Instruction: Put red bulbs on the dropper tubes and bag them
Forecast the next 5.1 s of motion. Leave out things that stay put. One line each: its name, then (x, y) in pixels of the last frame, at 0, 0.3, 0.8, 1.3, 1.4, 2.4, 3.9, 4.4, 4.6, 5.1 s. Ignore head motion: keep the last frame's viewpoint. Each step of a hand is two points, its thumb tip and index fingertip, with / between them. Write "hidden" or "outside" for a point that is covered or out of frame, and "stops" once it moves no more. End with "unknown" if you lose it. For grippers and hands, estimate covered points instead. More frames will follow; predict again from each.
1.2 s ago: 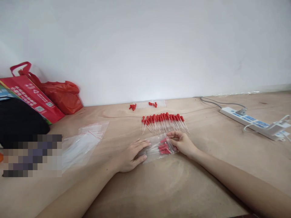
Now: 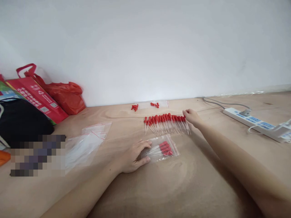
clear zip bag: (160, 149) (160, 149) (160, 149) (159, 148) (159, 148) (161, 149) (126, 130) stops
clear zip bag: hidden hidden hidden hidden hidden hidden (86, 145) (157, 151) stops
dropper with red bulb: (186, 122) (186, 129) (172, 135) (160, 144) (159, 144) hidden hidden hidden hidden hidden
left hand: (149, 160)/(152, 150) (149, 159)/(154, 147) (149, 159)/(154, 145) (149, 159)/(154, 144) (149, 159)/(154, 144) (161, 164)/(173, 158) (102, 138)/(101, 135) (170, 155)/(161, 140) (163, 167)/(167, 149) unknown
right hand: (183, 111)/(183, 115) (193, 115)/(194, 119) (179, 127)/(181, 129) (165, 140)/(168, 139) (164, 139)/(164, 139) (170, 137)/(172, 141) (170, 139)/(170, 142) (173, 140)/(172, 145) (171, 146)/(171, 149) (179, 165)/(169, 158)

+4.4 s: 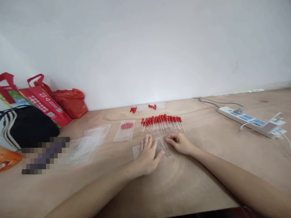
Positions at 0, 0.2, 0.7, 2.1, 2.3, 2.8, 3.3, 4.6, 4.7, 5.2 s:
dropper with red bulb: hidden hidden hidden hidden (169, 121) (174, 131) (161, 142) (155, 148) stops
dropper with red bulb: hidden hidden hidden hidden hidden hidden hidden (171, 123) (172, 121) (173, 134)
left hand: (163, 152)/(156, 139) (156, 163)/(161, 148) unknown
right hand: (167, 139)/(167, 144) (165, 145)/(165, 147) (170, 161)/(162, 156) (165, 115)/(165, 116) (166, 113)/(167, 115) (181, 119)/(182, 121) (169, 136)/(170, 135) (168, 114)/(169, 115) (172, 111)/(173, 113) (180, 122)/(181, 124)

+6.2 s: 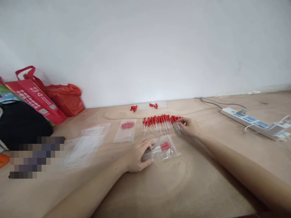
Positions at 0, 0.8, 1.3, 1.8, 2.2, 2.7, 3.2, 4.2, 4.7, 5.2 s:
dropper with red bulb: hidden (183, 125) (178, 133) (173, 137) (161, 146) hidden hidden hidden hidden hidden
dropper with red bulb: hidden hidden hidden hidden hidden hidden (185, 124) (163, 144) hidden hidden
left hand: (152, 162)/(152, 153) (152, 161)/(157, 149) (153, 161)/(157, 148) (153, 162)/(157, 148) (153, 161)/(157, 146) (152, 161)/(153, 153) (153, 162)/(157, 149) (153, 161)/(157, 145) (153, 161)/(157, 148) (153, 162)/(157, 149)
right hand: (177, 123)/(176, 123) (183, 111)/(184, 112) (184, 125)/(185, 127) (180, 130)/(182, 131) (169, 142)/(169, 145) (178, 119)/(180, 118) (183, 115)/(181, 118) (168, 141)/(170, 140) (172, 135)/(172, 140) (182, 119)/(183, 118)

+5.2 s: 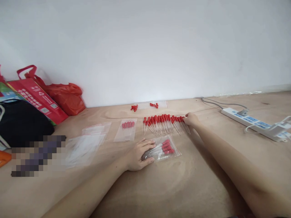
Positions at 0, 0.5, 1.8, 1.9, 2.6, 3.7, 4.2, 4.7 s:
clear zip bag: (162, 148) (162, 148) (161, 148) (160, 148) (160, 148) (113, 132) stops
dropper with red bulb: (187, 124) (183, 131) (160, 142) (159, 141) hidden hidden hidden hidden
left hand: (153, 161)/(157, 148) (153, 160)/(157, 147) (153, 159)/(158, 143) (153, 159)/(158, 143) (153, 160)/(157, 146) (116, 127)/(110, 122) unknown
right hand: (182, 119)/(184, 118) (190, 119)/(191, 119) (167, 137)/(166, 138) (166, 136)/(165, 138) (167, 139)/(170, 140) (164, 141)/(165, 136) (164, 141)/(165, 137) (166, 139)/(166, 136)

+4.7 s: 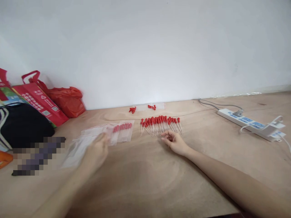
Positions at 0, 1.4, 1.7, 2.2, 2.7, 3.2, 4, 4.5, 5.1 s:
clear zip bag: (103, 136) (152, 148) (152, 148) (154, 147) (157, 148) stops
dropper with red bulb: hidden hidden hidden hidden (180, 125) (183, 126) (160, 146) (155, 151) (155, 151)
dropper with red bulb: hidden hidden hidden hidden hidden hidden hidden (175, 127) (180, 123)
left hand: (109, 140)/(112, 137) (150, 159)/(155, 149) (150, 159)/(155, 148) (149, 159)/(154, 145) (149, 160)/(153, 145) (149, 160)/(154, 146) (149, 160)/(153, 143) (149, 160)/(150, 153) (148, 160)/(145, 157)
right hand: (161, 140)/(162, 137) (170, 156)/(165, 154) (166, 156)/(163, 153) (169, 151)/(171, 156) (178, 121)/(180, 120) (182, 118)/(184, 117) (166, 145)/(169, 142) (174, 127)/(176, 129) (181, 119)/(180, 116)

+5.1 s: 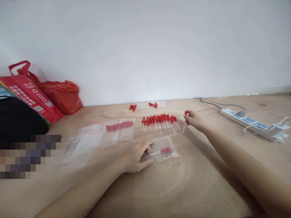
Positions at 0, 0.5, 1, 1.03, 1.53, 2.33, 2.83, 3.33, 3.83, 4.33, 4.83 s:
dropper with red bulb: (185, 122) (174, 136) (161, 147) (160, 148) (158, 148) (158, 148) (158, 148) (158, 148) (158, 148) hidden hidden
dropper with red bulb: hidden hidden hidden hidden (178, 124) (181, 132) (179, 132) (179, 133) (173, 136) (160, 146) hidden
left hand: (152, 161)/(148, 157) (153, 161)/(153, 151) (153, 161)/(155, 147) (153, 161)/(155, 149) (152, 161)/(152, 153) (152, 161)/(155, 147) (152, 161)/(157, 147) stops
right hand: (184, 118)/(183, 115) (176, 132)/(179, 129) (167, 144)/(165, 148) (167, 144)/(165, 149) (175, 121)/(176, 119) (181, 130)/(185, 125) (180, 130)/(185, 127) (179, 131)/(183, 128) (176, 134)/(181, 132) (170, 136)/(171, 144) (170, 139)/(171, 143)

